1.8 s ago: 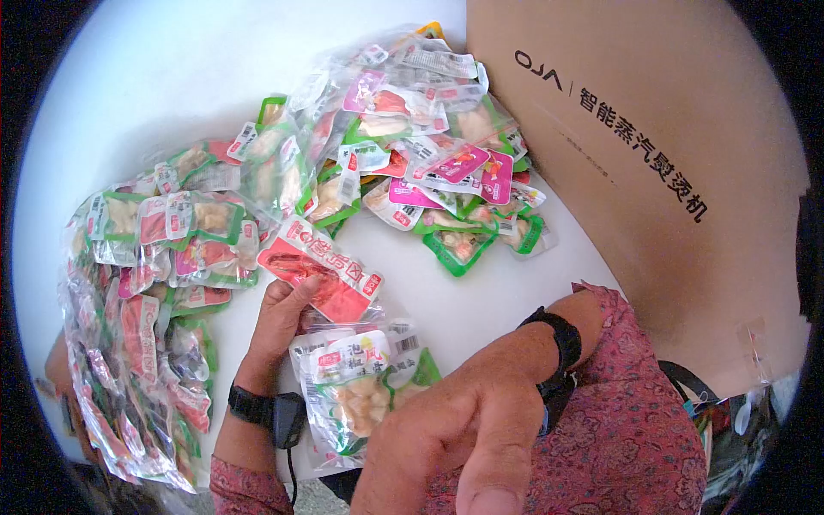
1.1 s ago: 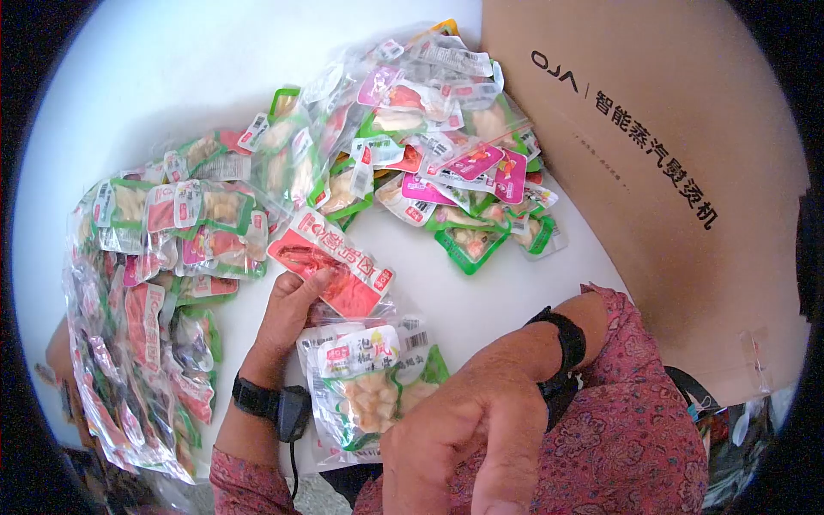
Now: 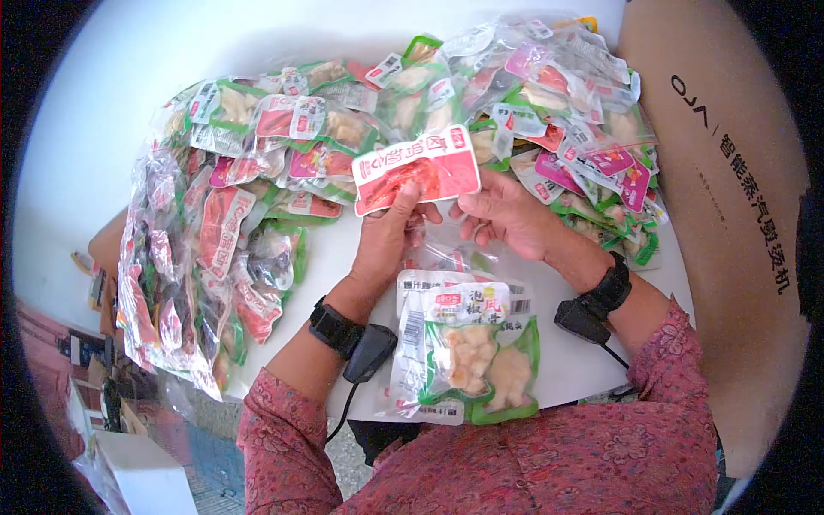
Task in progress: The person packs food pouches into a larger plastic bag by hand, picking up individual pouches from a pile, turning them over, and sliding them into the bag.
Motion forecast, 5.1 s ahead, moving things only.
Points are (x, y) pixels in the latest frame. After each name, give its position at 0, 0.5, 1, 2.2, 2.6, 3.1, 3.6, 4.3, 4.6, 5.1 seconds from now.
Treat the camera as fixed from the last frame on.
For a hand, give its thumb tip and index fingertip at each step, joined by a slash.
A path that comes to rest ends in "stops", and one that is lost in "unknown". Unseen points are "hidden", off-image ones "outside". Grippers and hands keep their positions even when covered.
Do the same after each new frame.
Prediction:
red and white duck wing pouch: (416, 171) (470, 174) (467, 185) (484, 199) (483, 201) (476, 212) (476, 215) stops
clear plastic zip bag with food pouches: (463, 335) (474, 338) (475, 340) (455, 344) (433, 348) (419, 349) (416, 353) stops
left hand: (411, 182)/(428, 188) (426, 196)/(448, 208) (457, 226)/(457, 229) (461, 236)/(465, 239) (463, 230)/(464, 241) (446, 216)/(463, 215) (439, 208)/(461, 217) (438, 212)/(453, 230) (452, 225)/(462, 226) (440, 211)/(461, 212)
right hand: (464, 195)/(454, 205) (512, 152)/(493, 149) (501, 160)/(476, 154) (499, 159)/(475, 167) (496, 159)/(474, 167) (486, 169)/(465, 179) (483, 173)/(461, 179) (482, 174)/(462, 183) stops

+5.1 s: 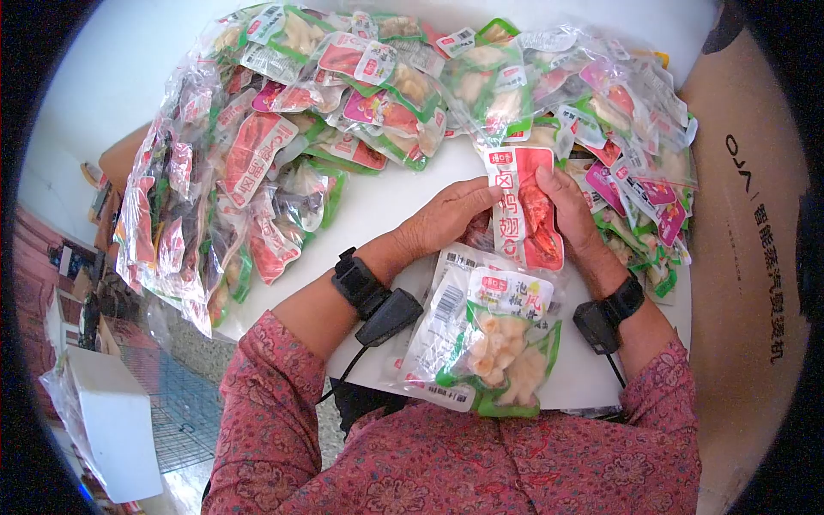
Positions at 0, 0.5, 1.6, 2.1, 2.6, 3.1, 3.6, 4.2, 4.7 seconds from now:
red and white duck wing pouch: (525, 209) (524, 208) (550, 178) (503, 213) (469, 260) (447, 303) (467, 314) stops
clear plastic zip bag with food pouches: (482, 330) (485, 333) (491, 323) (480, 314) (471, 308) (464, 319) (481, 311) (481, 316) (484, 319)
green and white chicken wing tip pouch: hidden hidden hidden hidden hidden hidden (551, 147) (540, 142) (560, 192)
left hand: (497, 190)/(513, 197) (495, 187)/(506, 204) (491, 221)/(495, 216) (504, 187)/(503, 183) (492, 153)/(495, 154) (499, 153)/(494, 160) (493, 176)/(493, 183) (491, 174)/(497, 196) (500, 198)/(509, 188)
right hand: (543, 169)/(519, 174) (543, 168)/(517, 174) (581, 150)/(578, 130) (538, 171)/(529, 156) (507, 197)/(494, 182) (498, 254)/(476, 243) (520, 226)/(518, 220) (561, 178)/(557, 157) (579, 150)/(589, 152)

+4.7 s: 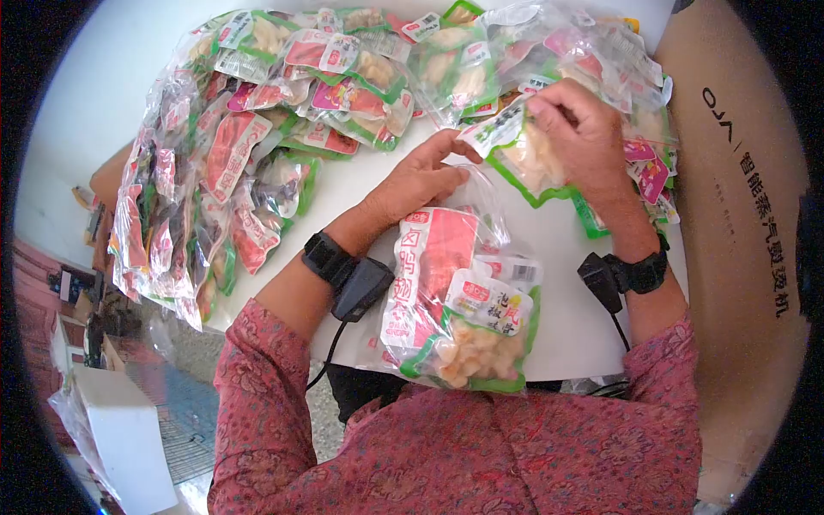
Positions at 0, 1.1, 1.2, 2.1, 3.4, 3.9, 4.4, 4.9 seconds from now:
clear plastic zip bag with food pouches: (461, 288) (465, 306) stops
green and white chicken wing tip pouch: (521, 149) (500, 164) stops
left hand: (464, 164)/(473, 155) (481, 175)/(492, 174) (480, 179)/(489, 178) (480, 186)/(487, 183) (487, 197)/(497, 186) (480, 182)/(487, 187) (477, 170)/(483, 179) (477, 174)/(482, 182)
right hand: (535, 105)/(548, 107) (511, 121)/(500, 131) (507, 122)/(494, 132) (507, 137)/(485, 141) (512, 131)/(490, 135) (513, 127)/(488, 136) (512, 129)/(487, 143) (510, 133)/(486, 144)

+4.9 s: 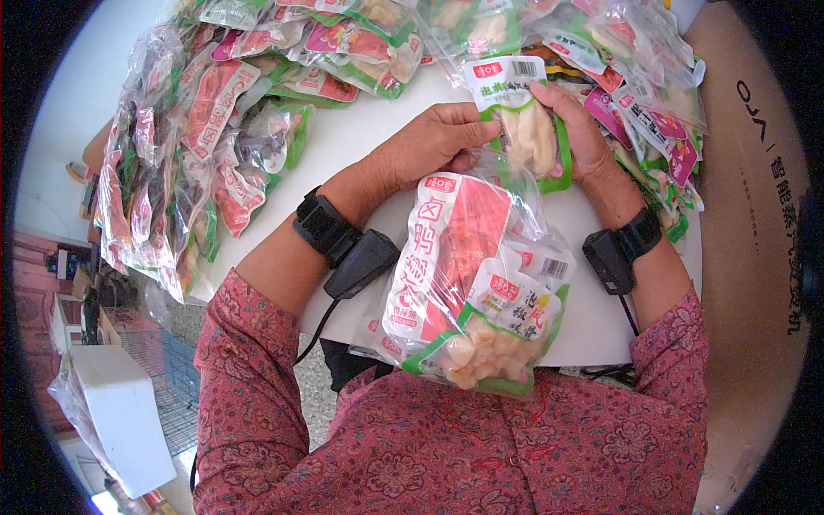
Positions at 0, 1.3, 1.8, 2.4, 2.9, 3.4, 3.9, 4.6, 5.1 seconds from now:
green and white chicken wing tip pouch: (523, 124) (525, 107) (515, 125) (519, 134) (521, 136) (524, 144) stops
left hand: (497, 128)/(502, 138) (496, 123)/(506, 127) (497, 121)/(505, 128) (493, 131)/(502, 135) (494, 111)/(504, 130) (496, 122)/(506, 132) (495, 130)/(504, 139) (500, 130)/(506, 144) (506, 135)/(507, 146)
right hand: (537, 86)/(508, 95) (537, 79)/(523, 78) (533, 86)/(509, 84) (532, 95)/(514, 80) (539, 81)/(518, 74) (540, 85)/(518, 81) (538, 86)/(516, 78) (531, 95)/(511, 82) (533, 98)/(514, 85)

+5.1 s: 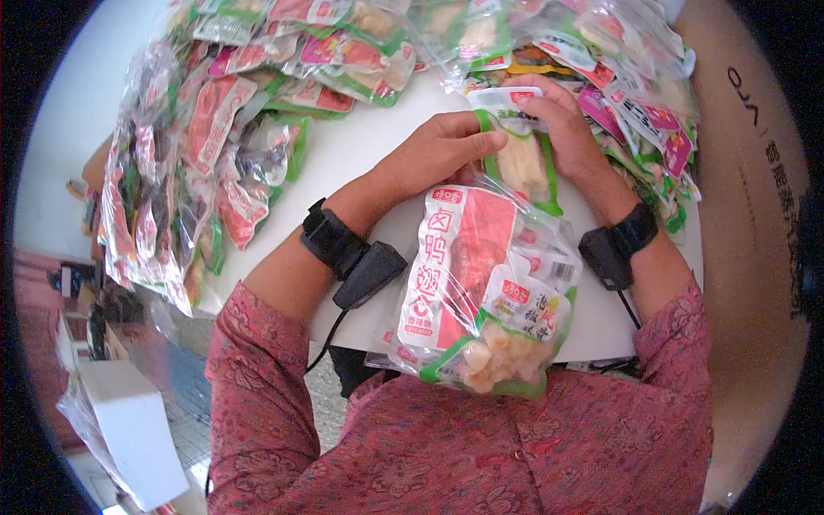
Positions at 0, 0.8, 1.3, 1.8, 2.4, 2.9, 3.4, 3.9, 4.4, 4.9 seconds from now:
clear plastic zip bag with food pouches: (483, 286) (511, 276) (517, 268) (506, 260) (496, 256) (490, 259) (489, 259) (487, 262) (486, 268) (486, 261)
green and white chicken wing tip pouch: (518, 149) (520, 101) (504, 103) (530, 239) (528, 214) stops
small green and white pickled chicken pouch: hidden hidden hidden (519, 91) (519, 91) (498, 93) (521, 114) (499, 114) (468, 116) (472, 95)
left hand: (500, 139)/(503, 148) (512, 125)/(501, 118) (508, 116)/(512, 113) (487, 90)/(491, 89) (484, 125)/(481, 134) (489, 139)/(488, 151) (492, 129)/(488, 151) (466, 104)/(473, 116) (438, 71)/(473, 78) (426, 72)/(459, 90)
right hand: (525, 100)/(506, 88) (564, 56)/(550, 36) (548, 60)/(534, 44) (535, 184)/(518, 188) (623, 58)/(614, 49) (515, 123)/(498, 96) (516, 125)/(513, 106) (535, 119)/(517, 97) (515, 116)/(474, 91) (516, 99)/(493, 98)

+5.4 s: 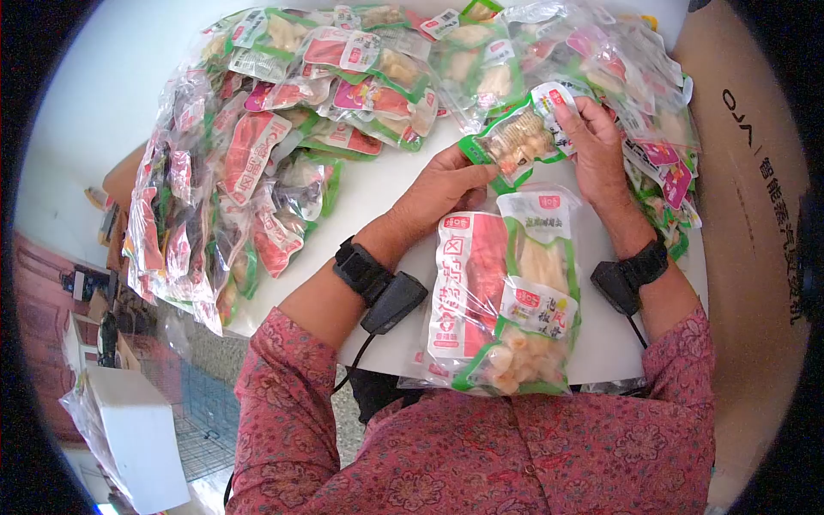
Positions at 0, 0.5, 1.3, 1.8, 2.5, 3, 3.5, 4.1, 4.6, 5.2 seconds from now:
small green and white pickled chicken pouch: (520, 136) (506, 117) (505, 122) (507, 121) (506, 123) (484, 162) (486, 167) (493, 149) (503, 129) (497, 124)
left hand: (496, 170)/(503, 159) (482, 146)/(488, 145) (477, 143)/(486, 155) (482, 147)/(488, 153) (473, 144)/(490, 150) (477, 140)/(500, 148) (494, 150)/(513, 156) (496, 147)/(502, 164) (486, 156)/(494, 151) (488, 148)/(492, 144)
right hand: (563, 108)/(551, 105) (539, 130)/(525, 126) (540, 131)/(528, 135) (541, 130)/(529, 134) (538, 132)/(526, 137) (533, 130)/(516, 136) (532, 135)/(517, 140) (529, 133)/(513, 138) (539, 130)/(520, 141) (544, 128)/(533, 130)

